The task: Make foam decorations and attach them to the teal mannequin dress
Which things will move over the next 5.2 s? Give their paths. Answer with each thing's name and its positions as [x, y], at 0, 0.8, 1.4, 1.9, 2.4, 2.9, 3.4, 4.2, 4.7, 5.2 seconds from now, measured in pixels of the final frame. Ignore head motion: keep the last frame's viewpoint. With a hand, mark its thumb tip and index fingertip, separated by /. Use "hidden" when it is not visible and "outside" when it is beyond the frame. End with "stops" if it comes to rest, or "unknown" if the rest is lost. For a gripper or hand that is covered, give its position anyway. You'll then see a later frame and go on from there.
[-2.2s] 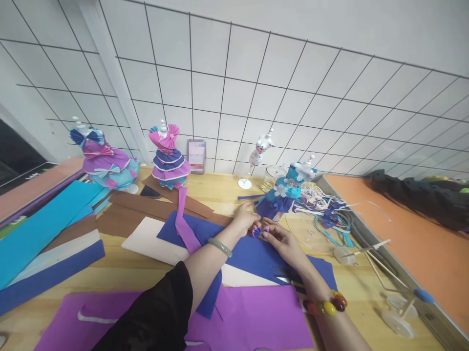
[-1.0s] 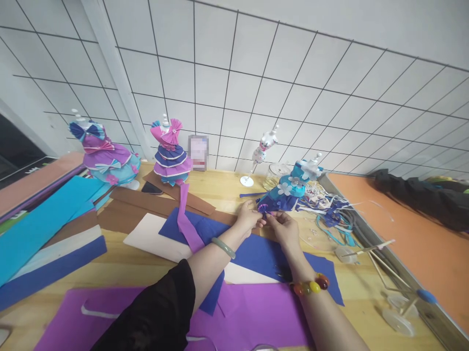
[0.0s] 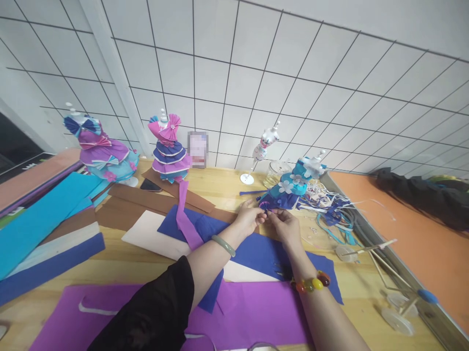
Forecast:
left hand: [265, 212]/[253, 199] [268, 209]/[258, 198] [268, 210]/[260, 201] [267, 211]/[259, 200] [267, 211]/[258, 201] [267, 211]/[257, 201] [267, 211]/[257, 201] [266, 210]/[263, 205] [266, 210]/[258, 202] [265, 210]/[258, 202]

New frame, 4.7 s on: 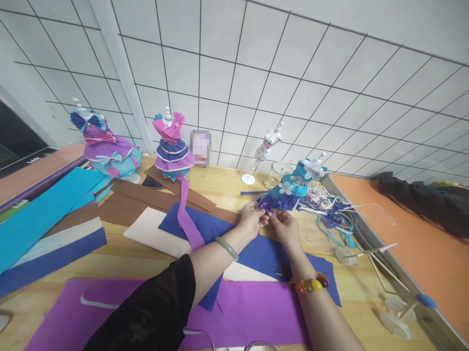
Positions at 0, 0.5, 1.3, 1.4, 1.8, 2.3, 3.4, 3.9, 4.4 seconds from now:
right hand: [269, 212]/[270, 211] [267, 211]/[270, 213] [267, 213]/[268, 213] [267, 213]/[269, 213] [267, 213]/[268, 214] [279, 228]/[282, 234] [268, 214]/[269, 225] stops

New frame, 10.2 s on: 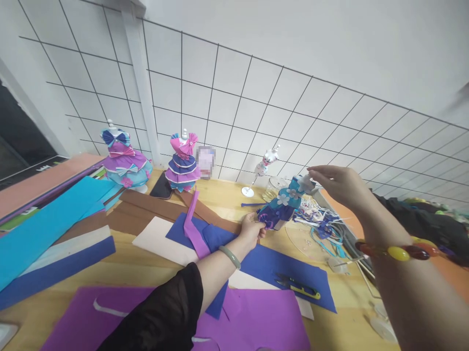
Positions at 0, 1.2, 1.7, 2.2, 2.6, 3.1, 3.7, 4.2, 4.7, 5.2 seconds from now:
teal and navy dress on mini mannequin: [289, 200] [303, 199] [305, 201] stops
small blue and purple foam flower: [262, 218] [267, 212] [268, 217] [268, 223] [267, 222] [268, 222] [270, 222] [269, 222] [270, 222] [272, 223]
left hand: [266, 226]/[257, 213] [266, 221]/[259, 211] [262, 211]/[265, 217] [269, 218]/[266, 213] [269, 218]/[264, 212] [269, 218]/[261, 214] [270, 218]/[270, 220] [268, 215]/[271, 219] [270, 220]/[270, 216] [271, 224]/[267, 211]

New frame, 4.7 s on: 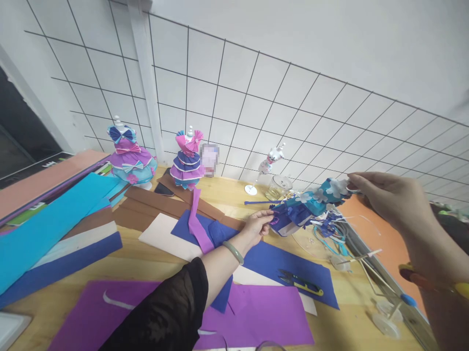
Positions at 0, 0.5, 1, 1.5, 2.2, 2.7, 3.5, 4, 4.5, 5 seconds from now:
teal and navy dress on mini mannequin: [310, 204] [309, 203] [310, 203] [312, 203] [306, 202] [300, 203] stops
left hand: [274, 218]/[273, 214] [275, 222]/[270, 209] [275, 221]/[268, 208] [275, 219]/[267, 208] [274, 221]/[267, 210] stops
right hand: [353, 180]/[349, 182] [353, 180]/[348, 182] [354, 179]/[350, 180] [355, 179]/[351, 180] [345, 182]/[341, 181] [332, 181]/[330, 181] [279, 240]/[273, 230] [276, 231]/[271, 222] stops

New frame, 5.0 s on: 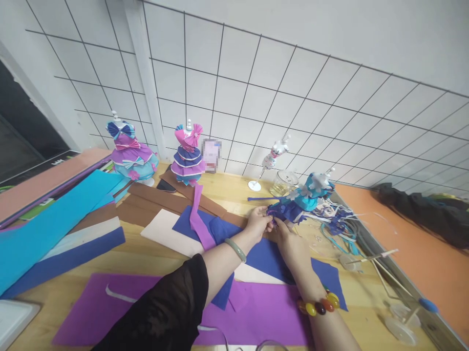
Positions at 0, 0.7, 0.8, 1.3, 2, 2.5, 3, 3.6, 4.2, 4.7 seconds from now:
teal and navy dress on mini mannequin: [304, 198] [304, 198] [304, 198] [304, 198] [304, 198] [309, 193] [310, 189] [312, 192] stops
left hand: [274, 218]/[268, 208] [274, 216]/[267, 208] [271, 213]/[267, 208] [267, 217]/[258, 205] [261, 212]/[253, 200] [264, 214]/[256, 201] [268, 213]/[258, 202] [272, 213]/[263, 202] [277, 216]/[269, 204] [273, 212]/[269, 208]
right hand: [279, 230]/[275, 219] [280, 231]/[275, 220] [280, 232]/[275, 220] [300, 232]/[296, 230] [332, 172]/[327, 164] [339, 167]/[335, 166] [347, 160]/[339, 159] [346, 164]/[341, 164] [356, 166]/[348, 164] [354, 169]/[348, 168]

